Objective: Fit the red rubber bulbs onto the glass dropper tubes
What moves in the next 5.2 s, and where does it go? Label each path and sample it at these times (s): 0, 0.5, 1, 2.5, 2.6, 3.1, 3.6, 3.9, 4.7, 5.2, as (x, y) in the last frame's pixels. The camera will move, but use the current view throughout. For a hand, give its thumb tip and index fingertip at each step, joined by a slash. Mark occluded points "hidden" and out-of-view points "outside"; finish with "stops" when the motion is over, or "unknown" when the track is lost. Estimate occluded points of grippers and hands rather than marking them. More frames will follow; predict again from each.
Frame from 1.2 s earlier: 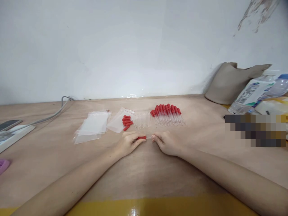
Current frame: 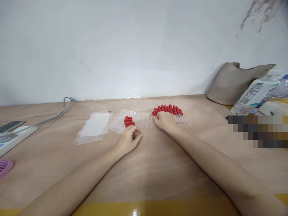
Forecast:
red rubber bulb: hidden (128, 126) (129, 130) (146, 141) (146, 141) (143, 138) (143, 140) (143, 138) (152, 113) (152, 113)
glass dropper tube: hidden (152, 121) (157, 135) (155, 139) (155, 139) (154, 137) (153, 139) (153, 138) (153, 121) (153, 121)
left hand: (141, 135)/(140, 133) (131, 127)/(129, 125) (131, 130)/(131, 130) (148, 142)/(149, 143) (148, 142)/(149, 143) (147, 140)/(147, 137) (148, 142)/(148, 140) (147, 141)/(147, 137) (145, 139)/(146, 139) (131, 125)/(131, 127)
right hand: (155, 116)/(158, 119) (155, 122)/(155, 123) (158, 135)/(162, 135) (158, 137)/(154, 140) (159, 137)/(154, 139) (159, 137)/(156, 138) (155, 140)/(154, 141) (155, 139)/(155, 141) (152, 116)/(155, 117) (146, 119)/(148, 120)

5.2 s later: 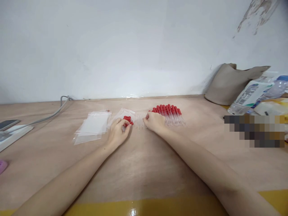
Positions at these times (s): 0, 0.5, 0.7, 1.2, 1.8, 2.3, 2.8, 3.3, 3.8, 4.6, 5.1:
red rubber bulb: (126, 125) (124, 124) (123, 123) (140, 136) (141, 131) (141, 133) (142, 137) (143, 138) (143, 139) (143, 138) (151, 112)
glass dropper tube: (145, 122) (137, 129) (146, 133) (150, 135) (152, 132) (151, 135) (153, 135) (154, 136) (153, 138) (152, 138) (154, 120)
left hand: (130, 125)/(130, 126) (127, 124)/(126, 123) (127, 123)/(126, 124) (141, 137)/(141, 133) (141, 133)/(141, 133) (144, 134)/(145, 135) (146, 139)/(146, 137) (146, 140)/(147, 138) (147, 141)/(147, 139) (147, 141)/(148, 138) (142, 136)/(142, 133)
right hand: (145, 118)/(147, 119) (140, 130)/(142, 132) (151, 136)/(153, 139) (155, 136)/(157, 137) (158, 133)/(155, 135) (156, 137)/(153, 138) (159, 135)/(155, 136) (159, 135)/(156, 137) (155, 137)/(156, 141) (152, 137)/(156, 144) (154, 115)/(156, 119)

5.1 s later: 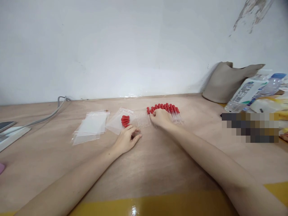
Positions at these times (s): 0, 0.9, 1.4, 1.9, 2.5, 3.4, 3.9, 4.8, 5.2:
red rubber bulb: hidden (124, 125) (125, 125) (136, 132) (138, 129) (140, 134) (140, 136) (146, 119) (149, 111)
glass dropper tube: hidden (147, 120) (153, 127) (153, 129) (148, 129) (150, 133) (150, 135) (152, 126) (152, 119)
left hand: (140, 135)/(141, 132) (126, 125)/(125, 124) (128, 125)/(127, 125) (139, 134)/(139, 133) (139, 131)/(140, 131) (143, 137)/(144, 134) (143, 138)/(144, 136) (135, 127)/(135, 119) (131, 126)/(128, 114)
right hand: (152, 114)/(154, 119) (150, 118)/(150, 119) (156, 128)/(158, 131) (157, 130)/(159, 132) (156, 131)/(151, 131) (154, 134)/(152, 135) (153, 134)/(153, 137) (154, 128)/(153, 131) (153, 114)/(155, 118)

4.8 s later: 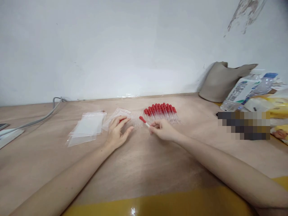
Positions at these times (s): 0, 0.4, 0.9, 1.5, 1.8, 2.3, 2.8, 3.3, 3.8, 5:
red rubber bulb: (143, 119) (146, 112) (146, 112) hidden hidden hidden hidden hidden hidden hidden
glass dropper tube: (149, 126) (149, 119) hidden hidden hidden hidden hidden hidden hidden hidden
red rubber bulb: hidden hidden (123, 122) (122, 124) (123, 123) (123, 123) (122, 123) (139, 131) (138, 134) (139, 138)
glass dropper tube: hidden hidden hidden (142, 120) (146, 125) (150, 134) (150, 133) (150, 130) (149, 134) (149, 137)
left hand: (132, 128)/(131, 120) (128, 126)/(125, 114) (127, 126)/(128, 119) (127, 124)/(125, 123) (128, 124)/(128, 119) (128, 124)/(128, 123) (125, 122)/(125, 123) (138, 135)/(143, 130) (140, 136)/(142, 135) (143, 140)/(144, 138)
right hand: (150, 128)/(150, 131) (150, 114)/(152, 118) (147, 116)/(149, 118) (144, 119)/(144, 120) (148, 125)/(150, 125) (155, 135)/(157, 135) (154, 132)/(156, 134) (155, 132)/(151, 131) (152, 134)/(149, 135) (151, 136)/(150, 139)

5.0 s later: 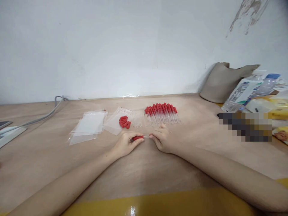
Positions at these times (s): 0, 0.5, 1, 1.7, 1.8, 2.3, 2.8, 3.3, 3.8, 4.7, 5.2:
red rubber bulb: (139, 137) (140, 136) (153, 107) (150, 109) hidden hidden hidden hidden hidden hidden hidden
glass dropper tube: (149, 137) (149, 136) (159, 112) hidden hidden hidden hidden hidden hidden hidden hidden
red rubber bulb: hidden hidden hidden hidden hidden (123, 118) (123, 117) (141, 138) (140, 130) (141, 136) (140, 139)
glass dropper tube: hidden hidden hidden hidden hidden (143, 119) (146, 119) (153, 124) (151, 131) (151, 136) (151, 138)
left hand: (143, 140)/(144, 137) (143, 138)/(145, 136) (140, 135)/(142, 130) (139, 135)/(141, 132) (138, 133)/(139, 130) (121, 119)/(122, 114) (122, 120)/(124, 119) (141, 139)/(140, 136) (141, 132)/(143, 131) (143, 137)/(146, 138) (145, 140)/(146, 140)
right hand: (151, 136)/(151, 139) (149, 135)/(149, 140) (157, 111)/(157, 117) (148, 114)/(150, 117) (146, 116)/(148, 119) (146, 119)/(147, 121) (148, 123)/(150, 124) (159, 128)/(155, 125) (156, 134)/(155, 134) (154, 135)/(153, 137) (154, 137)/(152, 139)

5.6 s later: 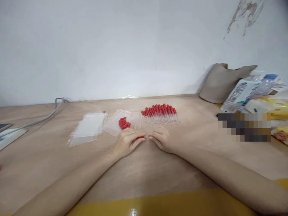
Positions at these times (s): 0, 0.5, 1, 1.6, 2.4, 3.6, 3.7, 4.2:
red rubber bulb: (141, 137) (141, 138) (140, 137) (154, 111) (149, 111) hidden hidden hidden
glass dropper tube: (150, 137) (151, 137) (149, 137) (160, 117) (152, 118) hidden hidden hidden
red rubber bulb: hidden hidden hidden hidden hidden (122, 123) (123, 125) (137, 134)
glass dropper tube: hidden hidden hidden hidden hidden (146, 120) (147, 121) (153, 127)
left hand: (143, 139)/(145, 136) (144, 140)/(145, 138) (144, 140)/(145, 137) (141, 138)/(144, 135) (141, 138)/(144, 136) (125, 124)/(123, 122) (126, 125)/(125, 123) (136, 135)/(137, 134)
right hand: (151, 138)/(149, 138) (152, 138)/(149, 137) (149, 138)/(148, 138) (159, 117)/(159, 121) (149, 113)/(154, 116) (148, 124)/(149, 124) (151, 125)/(152, 124) (158, 129)/(154, 128)

